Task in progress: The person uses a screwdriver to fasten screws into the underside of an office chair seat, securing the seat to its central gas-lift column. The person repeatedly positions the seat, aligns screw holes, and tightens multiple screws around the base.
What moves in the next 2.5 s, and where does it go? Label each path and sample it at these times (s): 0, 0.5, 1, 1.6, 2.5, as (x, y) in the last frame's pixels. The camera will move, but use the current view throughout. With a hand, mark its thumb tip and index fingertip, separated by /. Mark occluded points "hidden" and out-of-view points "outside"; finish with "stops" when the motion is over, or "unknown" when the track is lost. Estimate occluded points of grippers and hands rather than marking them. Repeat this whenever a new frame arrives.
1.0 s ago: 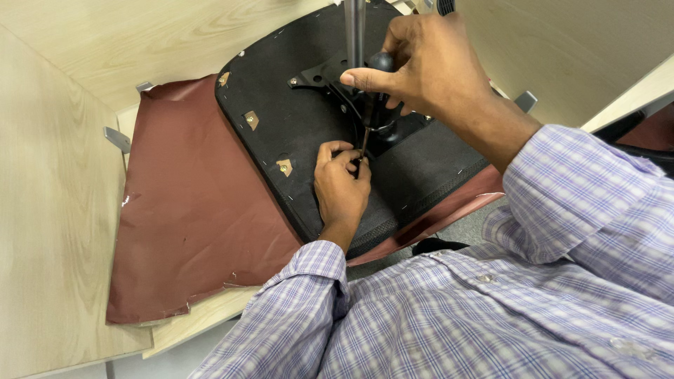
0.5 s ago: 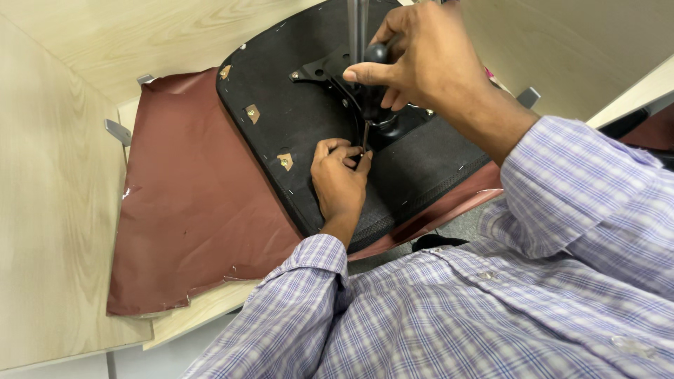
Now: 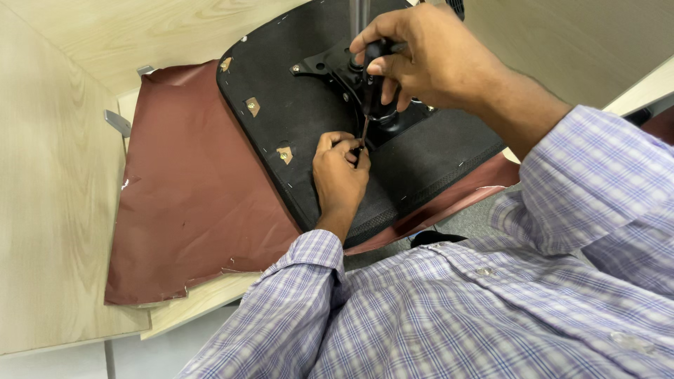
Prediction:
right hand: (370, 65)/(360, 47) (361, 62)/(360, 31) (363, 59)/(379, 32) (357, 72)/(390, 49) (367, 64)/(403, 42)

